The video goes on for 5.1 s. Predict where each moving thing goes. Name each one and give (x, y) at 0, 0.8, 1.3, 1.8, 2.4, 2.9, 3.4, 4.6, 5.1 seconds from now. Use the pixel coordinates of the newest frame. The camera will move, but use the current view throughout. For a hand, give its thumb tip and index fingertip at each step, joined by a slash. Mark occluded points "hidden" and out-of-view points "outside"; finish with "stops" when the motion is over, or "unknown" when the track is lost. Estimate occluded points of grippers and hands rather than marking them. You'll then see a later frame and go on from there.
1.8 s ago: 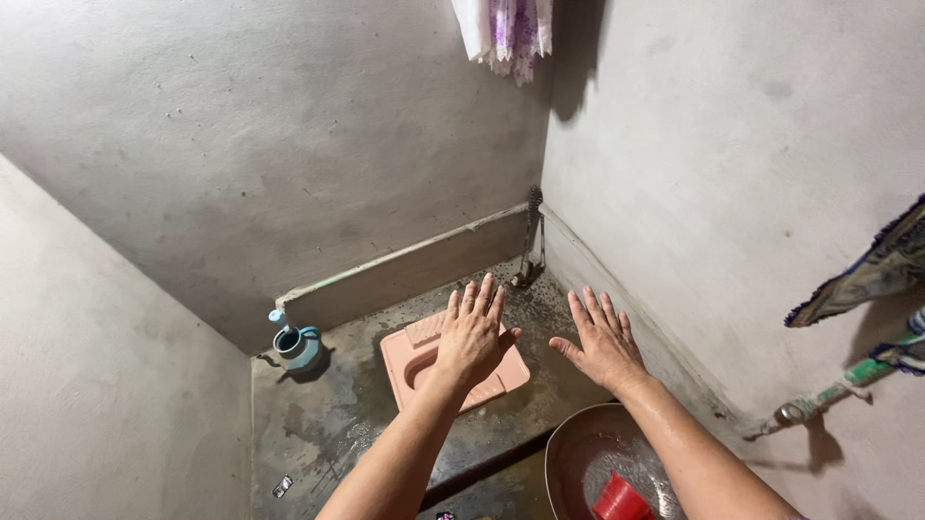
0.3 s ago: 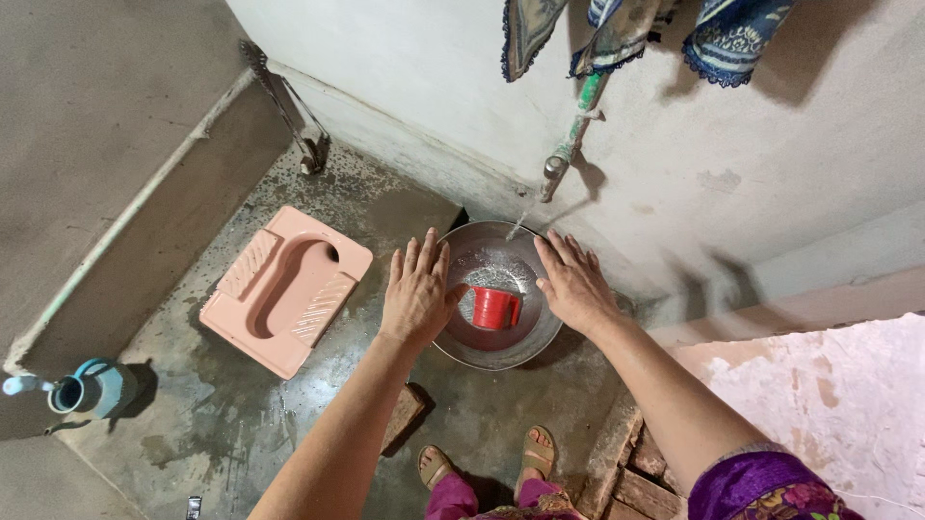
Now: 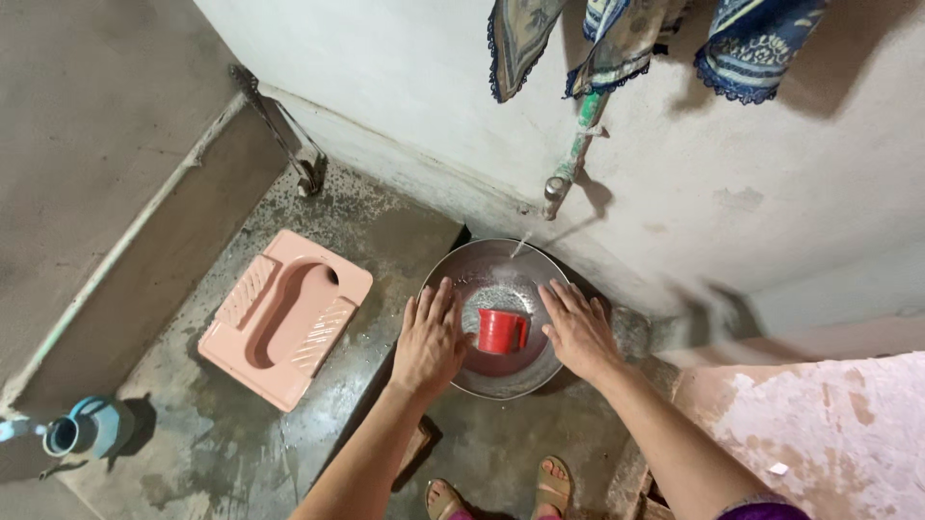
red plastic mug: (500, 331) (500, 331) (500, 331) (491, 335) (472, 315) (428, 315) (339, 329) (171, 356) (176, 332)
left hand: (471, 335)/(453, 291) (482, 346)/(480, 312) (490, 344)/(496, 308) (492, 329)/(493, 319) (476, 336)/(479, 330) (432, 340)/(436, 334) (351, 350)/(348, 345) (219, 408)/(185, 409) (222, 405)/(187, 407)
right hand: (546, 327)/(546, 285) (510, 351)/(512, 322) (502, 340)/(503, 313) (500, 339)/(502, 318) (495, 338)/(504, 304) (474, 333)/(472, 293) (410, 324)/(408, 306) (214, 329)/(205, 313) (210, 305)/(200, 288)

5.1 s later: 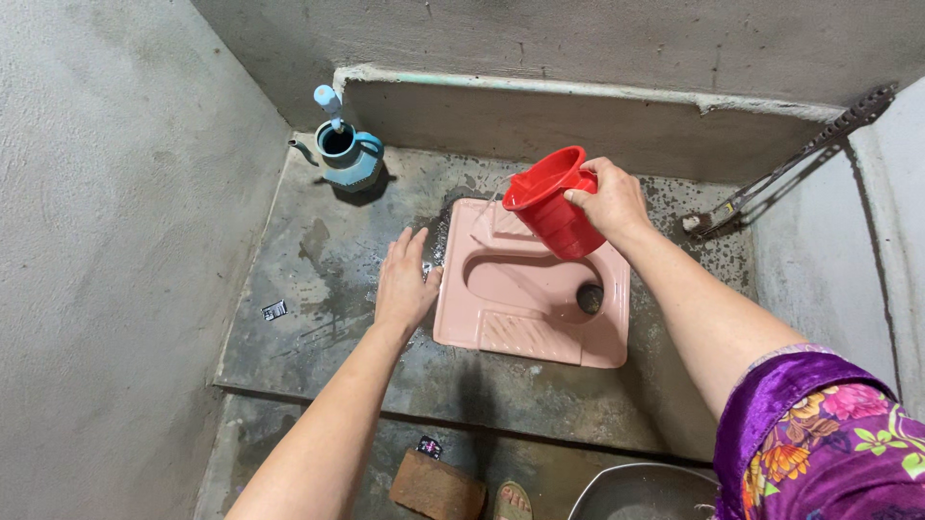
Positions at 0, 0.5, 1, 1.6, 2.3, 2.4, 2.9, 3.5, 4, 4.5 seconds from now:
red plastic mug: (555, 202) (598, 199) (639, 204) (701, 234) (752, 302) (755, 314) (755, 376) (689, 427) (604, 426) (529, 376)
left hand: (438, 273)/(420, 229) (448, 271)/(434, 227) (462, 277)/(448, 232) (491, 290)/(480, 245) (521, 307)/(516, 260) (525, 309)/(520, 262) (528, 332)/(526, 281) (486, 378)/(487, 325) (440, 394)/(436, 339) (401, 374)/(393, 323)
right hand: (569, 194)/(586, 167) (610, 189)/(632, 161) (654, 195)/(676, 167) (715, 224)/(742, 201) (768, 297)/(798, 276) (772, 309)/(801, 288) (769, 371)/(804, 347) (703, 425)/(728, 392) (616, 424)/(633, 385) (541, 374)/(554, 333)

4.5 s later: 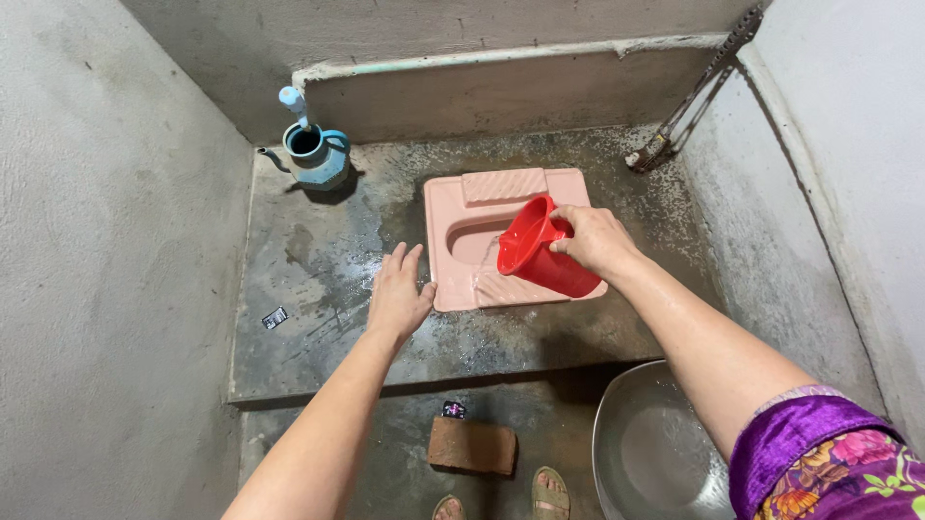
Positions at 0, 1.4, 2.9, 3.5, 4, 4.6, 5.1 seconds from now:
red plastic mug: (545, 250) (543, 49) (776, 83) (851, 116) (924, 313) (869, 454) (820, 508)
left hand: (433, 286)/(416, 245) (438, 217)/(421, 188) (500, 223)/(490, 190) (497, 249)/(490, 212) (518, 305)/(519, 266) (613, 344)/(614, 304) (627, 345)/(643, 301)
right hand: (554, 247)/(556, 213) (550, 95)/(545, 60) (722, 158)/(722, 122) (755, 187)/(772, 148) (802, 311)/(831, 289) (760, 437)/(784, 421) (777, 461)/(806, 432)

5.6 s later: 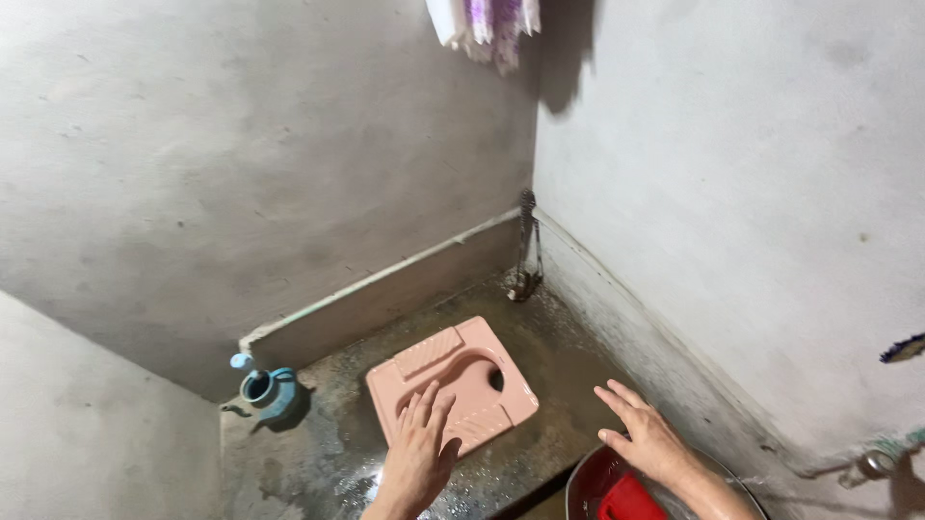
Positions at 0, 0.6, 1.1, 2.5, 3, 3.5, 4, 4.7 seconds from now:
left hand: (457, 443)/(450, 392) (309, 457)/(289, 392) (218, 486)/(159, 425) unknown
right hand: (603, 437)/(599, 391) (445, 392)/(423, 341) (281, 399)/(217, 351) unknown

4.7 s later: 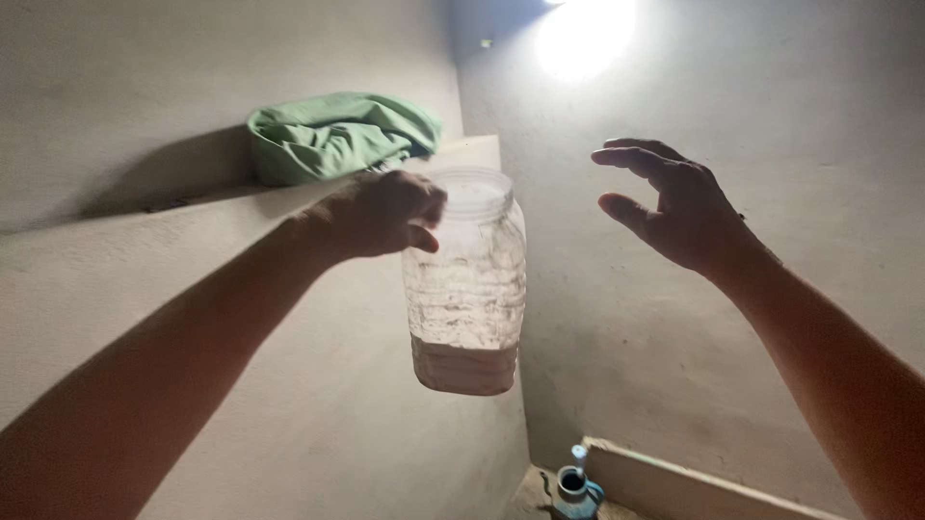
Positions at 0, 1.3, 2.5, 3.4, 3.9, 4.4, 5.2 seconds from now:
clear plastic jar of white powder: (465, 283) (680, 482) (653, 490) (456, 287) (156, 79) (172, 105) (246, 142)
left hand: (434, 249)/(427, 224) (688, 445)/(695, 445) (648, 467)/(648, 445) (419, 242)/(417, 213) outside (66, 11)/outside (483, 275)/(502, 250)
right hand: (599, 201)/(597, 154) (678, 485)/(655, 479) (691, 433)/(687, 433) (662, 355)/(656, 357) (580, 380)/(579, 387) (574, 381)/(572, 385) (647, 434)/(642, 435)

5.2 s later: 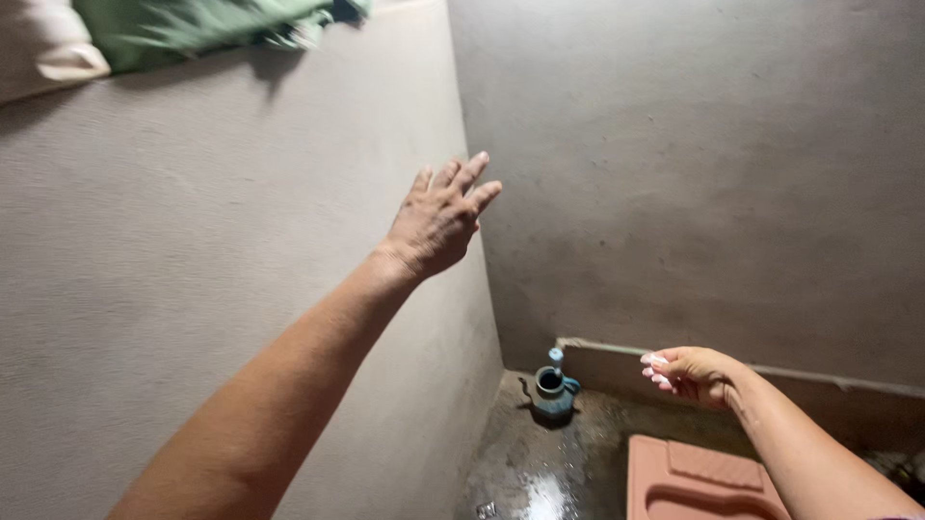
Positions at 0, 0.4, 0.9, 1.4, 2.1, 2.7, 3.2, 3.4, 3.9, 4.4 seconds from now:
left hand: (471, 218)/(493, 181) (600, 355)/(627, 330) (654, 445)/(670, 419) (653, 479)/(661, 446) (652, 486)/(655, 458) (666, 481)/(671, 456) (675, 473)/(680, 447) (678, 476)/(684, 450) (688, 490)/(695, 467) (701, 499)/(708, 475)
right hand: (653, 364)/(646, 364) (766, 452)/(756, 449) (793, 490)/(785, 490) (682, 427)/(676, 426) (714, 376)/(712, 371) (760, 393)/(757, 387) (822, 413)/(817, 405) (836, 419)/(833, 411) (897, 457)/(896, 450) outside

